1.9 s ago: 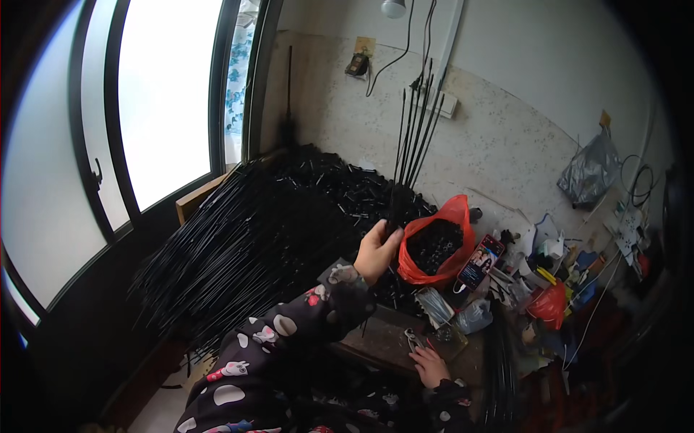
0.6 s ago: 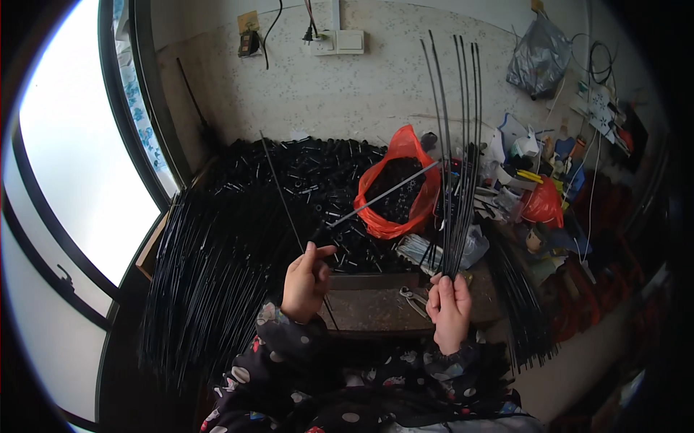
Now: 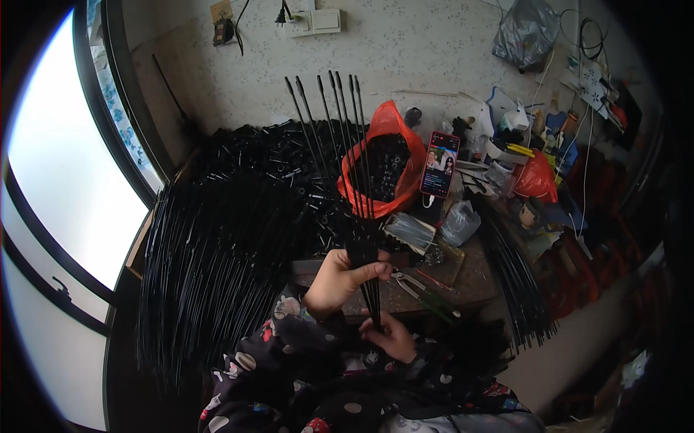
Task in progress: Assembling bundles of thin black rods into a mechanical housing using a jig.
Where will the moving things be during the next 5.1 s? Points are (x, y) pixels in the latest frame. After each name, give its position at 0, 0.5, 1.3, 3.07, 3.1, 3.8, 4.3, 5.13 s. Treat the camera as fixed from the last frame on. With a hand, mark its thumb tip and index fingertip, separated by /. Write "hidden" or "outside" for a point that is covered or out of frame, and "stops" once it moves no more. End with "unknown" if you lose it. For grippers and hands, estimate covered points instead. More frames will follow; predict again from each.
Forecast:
bundle of thin black rods: (362, 233) (363, 284) (352, 283) (346, 274) (346, 270) (344, 259) (347, 262) (349, 277)
left hand: (380, 265)/(386, 254) (368, 323)/(375, 308) (363, 332)/(375, 323) (370, 329)/(383, 315) (371, 329)/(383, 313) (375, 302)/(381, 290) (377, 304)/(385, 279) (364, 329)/(373, 317)
right hand: (367, 333)/(365, 311) (377, 220)/(381, 216) (373, 243)/(376, 223) (366, 336)/(346, 312) (363, 337)/(342, 309) (410, 234)/(410, 228) (350, 313)/(346, 294) (368, 301)/(346, 305)

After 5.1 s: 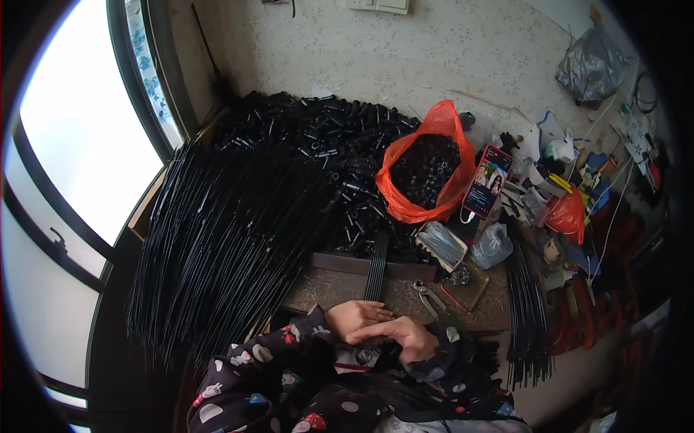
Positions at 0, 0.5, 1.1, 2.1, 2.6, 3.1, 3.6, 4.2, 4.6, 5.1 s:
short silver wire: hidden hidden hidden (416, 310) (407, 320) (403, 328) (347, 405) (353, 385) (358, 371) (358, 371)
left hand: (377, 338)/(389, 328) (379, 336)/(388, 324) (391, 334)/(407, 322) (408, 326)/(417, 311) (402, 345)/(415, 320) (406, 347)/(415, 327) (371, 337)/(388, 295) (368, 361)/(374, 310) (363, 355)/(373, 312) (368, 354)/(374, 312)
right hand: (394, 318)/(368, 316) (384, 340)/(370, 314) (440, 250)/(443, 247) (435, 325)/(430, 314) (422, 329)/(415, 319) (412, 330)/(407, 314) (380, 416)/(366, 407) (441, 245)/(441, 243) (398, 263)/(389, 252) (401, 267)/(395, 263)

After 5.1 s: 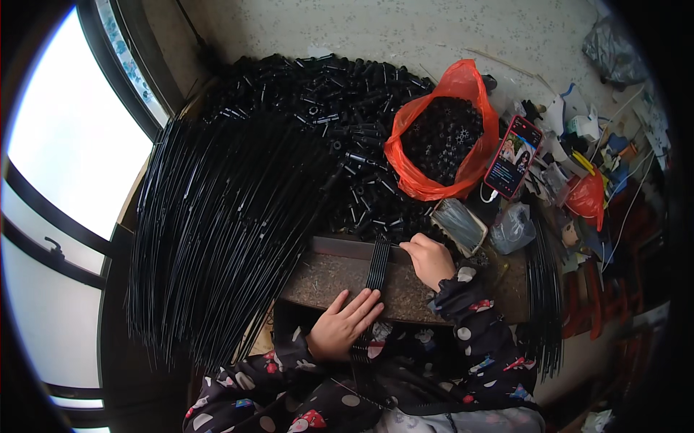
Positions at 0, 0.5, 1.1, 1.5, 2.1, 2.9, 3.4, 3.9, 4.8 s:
right hand: (411, 251)/(405, 246) (410, 250)/(404, 245) (408, 249)/(401, 244) (419, 251)/(420, 245) (411, 248)/(407, 245) (449, 231)/(446, 227) (419, 249)/(411, 246) (415, 250)/(409, 246) (405, 249)/(402, 239)

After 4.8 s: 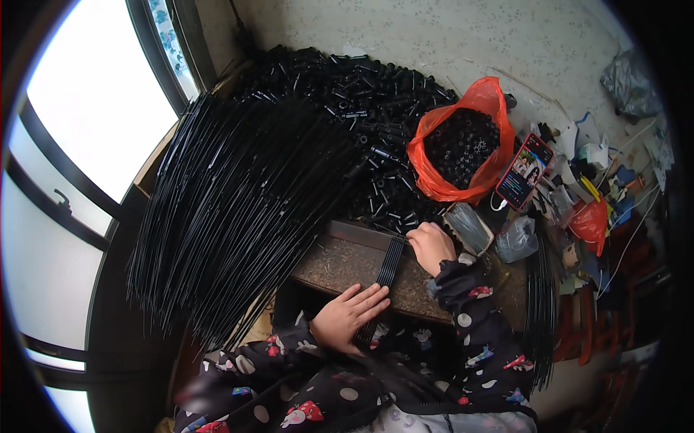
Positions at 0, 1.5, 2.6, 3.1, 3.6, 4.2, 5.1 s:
bundle of thin black rods: (385, 279) (467, 293) (387, 328) (385, 340) (382, 343) (381, 349) (372, 351)
black plastic tubular hub: hidden hidden hidden (367, 181) (333, 269) (343, 295) (350, 317)
short silver wire: (395, 233) hidden (410, 296) (399, 299) (397, 307) (391, 314) (382, 316)
left hand: (370, 346)/(387, 299) (409, 355)/(432, 345) (364, 173)/(363, 160) (379, 191)/(379, 177) (354, 278)/(357, 277) (364, 308)/(371, 296) (373, 326)/(375, 307)
right hand: (410, 244)/(408, 233) (520, 273)/(501, 257) (404, 295)/(395, 293) (404, 302)/(398, 299) (398, 310)/(394, 306) (396, 319)/(394, 314) (384, 322)/(385, 316)

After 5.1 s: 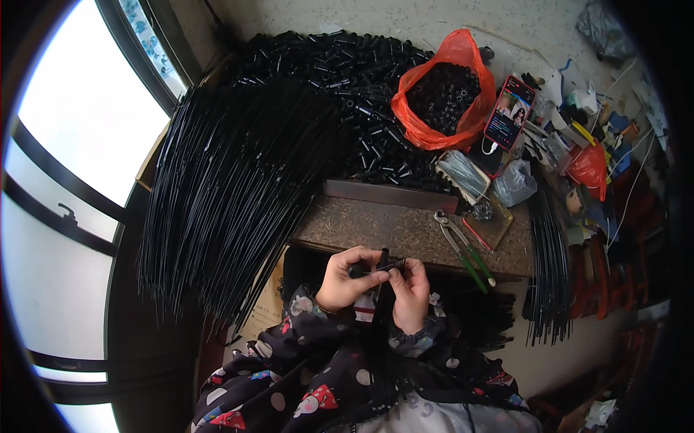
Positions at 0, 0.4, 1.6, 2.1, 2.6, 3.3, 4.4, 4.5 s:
bundle of thin black rods: (385, 303) (381, 298) hidden (379, 302) (381, 305) (385, 319) (386, 289) (386, 291)
black plastic tubular hub: (358, 268) (353, 265) (383, 237) (385, 241) (380, 254) (406, 263) (406, 253) (406, 252)
short silver wire: (390, 265) (380, 265) hidden (397, 262) (398, 263) (410, 273) (411, 280) (410, 281)
left hand: (382, 276)/(382, 255) (376, 273)/(380, 262) (383, 243)/(391, 232) (386, 252)/(382, 243) (384, 256)/(379, 255) (394, 290)/(396, 268) (403, 287)/(398, 254) (401, 285)/(397, 256)
right hand: (393, 270)/(394, 266) (391, 271)/(379, 264) unknown

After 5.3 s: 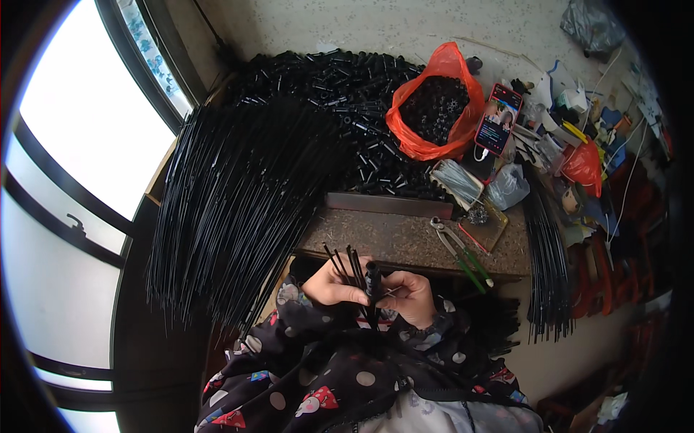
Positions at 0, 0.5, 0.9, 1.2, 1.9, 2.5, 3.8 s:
bundle of thin black rods: (367, 301) (369, 284) (368, 276) (372, 248) (350, 233) (341, 228) (334, 218)
green-handled pincers: (460, 252) (460, 252) (460, 252) (460, 252) (427, 266) (436, 273) (397, 295)
black plastic tubular hub: (373, 279) (377, 258) (374, 267) (378, 240) (355, 220) (349, 222) (348, 222)
short silver wire: (390, 292) (389, 281) (385, 287) (391, 268) hidden hidden hidden
left hand: (367, 302)/(379, 281) (385, 292)/(388, 272) (388, 291)/(391, 280) (390, 269)/(392, 256) (394, 280)/(372, 190) (394, 276)/(357, 189) (380, 271)/(384, 211)
right hand: (379, 306)/(382, 288) (377, 285)/(390, 282) (378, 291)/(391, 253) (395, 276)/(403, 267) (436, 322)/(440, 310) (461, 312)/(465, 302) (413, 331)/(401, 331)

